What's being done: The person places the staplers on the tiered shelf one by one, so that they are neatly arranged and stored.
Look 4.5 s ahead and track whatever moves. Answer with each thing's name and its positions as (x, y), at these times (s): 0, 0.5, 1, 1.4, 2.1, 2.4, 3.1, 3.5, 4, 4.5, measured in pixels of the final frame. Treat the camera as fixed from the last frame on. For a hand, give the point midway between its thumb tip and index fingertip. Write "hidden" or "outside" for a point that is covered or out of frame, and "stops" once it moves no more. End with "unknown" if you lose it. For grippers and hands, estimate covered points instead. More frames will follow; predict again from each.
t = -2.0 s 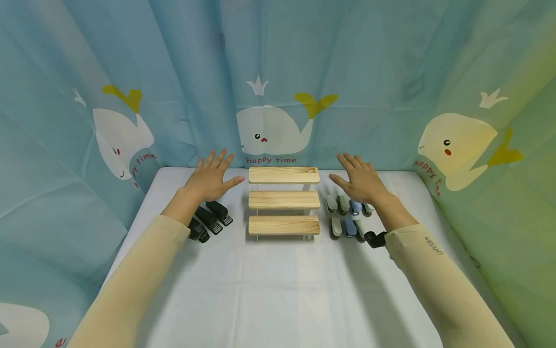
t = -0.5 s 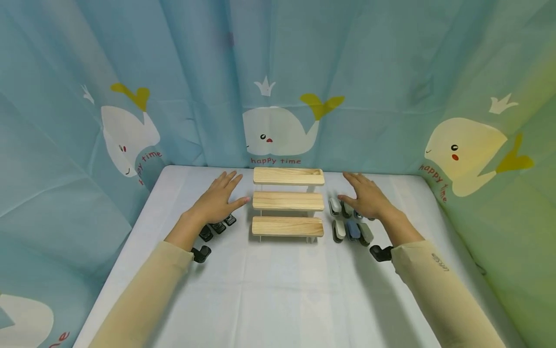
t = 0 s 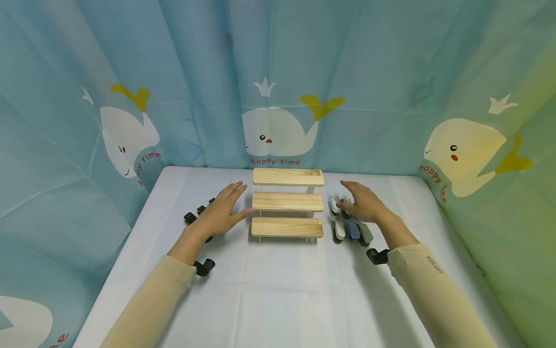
left hand: (261, 197) (264, 205) (267, 214) (268, 217) (271, 224) stops
right hand: (349, 192) (347, 196) (344, 202) (346, 202) (344, 204) (342, 205) (342, 205) (342, 205) (343, 202) (343, 199)

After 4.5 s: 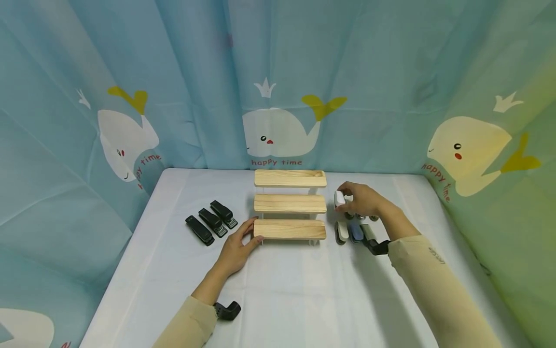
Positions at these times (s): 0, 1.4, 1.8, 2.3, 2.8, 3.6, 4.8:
small white stapler: (340, 199) (334, 180) (329, 177) (323, 175) (317, 174) (307, 173) (288, 174)
right hand: (346, 200) (342, 181) unknown

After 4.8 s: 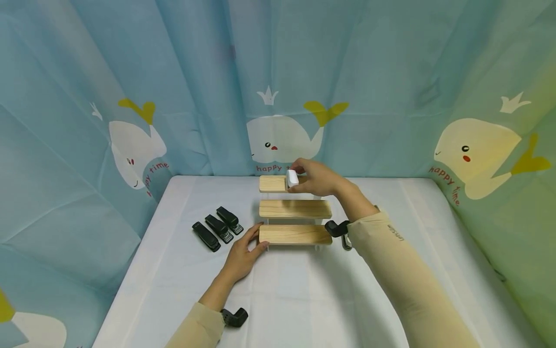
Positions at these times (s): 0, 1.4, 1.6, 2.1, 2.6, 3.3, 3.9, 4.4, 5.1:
small white stapler: (292, 179) (277, 179) (274, 179) (272, 179) stops
right hand: (300, 181) (283, 182) (281, 182) (278, 181) (276, 180) (275, 179) (286, 178) (299, 177) (319, 176)

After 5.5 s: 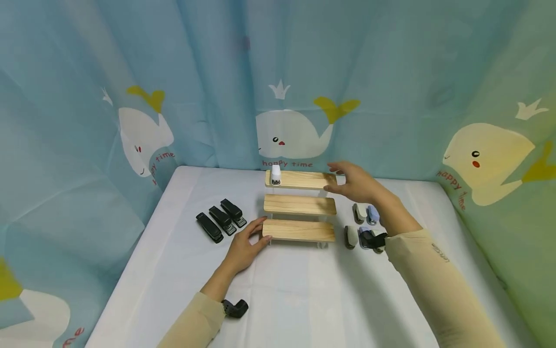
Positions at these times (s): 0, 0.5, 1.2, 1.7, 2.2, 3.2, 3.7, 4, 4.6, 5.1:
small cream stapler: (360, 213) (360, 213) (360, 213) (360, 213) (360, 213) (358, 213) (358, 212) (358, 210) (356, 205) (353, 202)
right hand: (336, 176) (350, 183) (366, 196) (368, 206) (369, 210) (367, 212) (366, 211) (366, 209) (365, 205) (361, 202)

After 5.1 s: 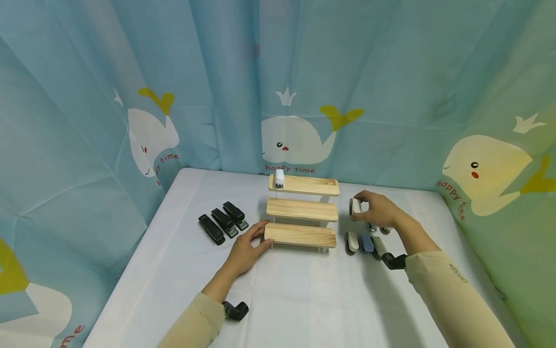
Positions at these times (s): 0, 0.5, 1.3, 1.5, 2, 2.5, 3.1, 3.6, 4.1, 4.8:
small cream stapler: (355, 207) (353, 202) (350, 189) (348, 187) (344, 184) (336, 182) (328, 182) (322, 181) (316, 182) (308, 180)
right hand: (362, 207) (359, 202) (357, 190) (356, 188) (352, 185) (343, 183) (335, 183) (329, 183) (324, 183) (314, 181)

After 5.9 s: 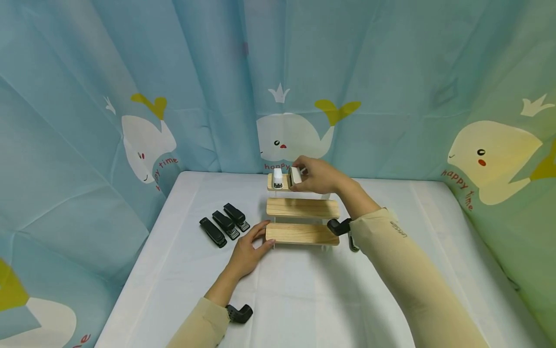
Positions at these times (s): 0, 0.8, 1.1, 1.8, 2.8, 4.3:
right hand: (302, 178) (299, 177) (299, 177) (299, 176) (304, 178) (334, 180)

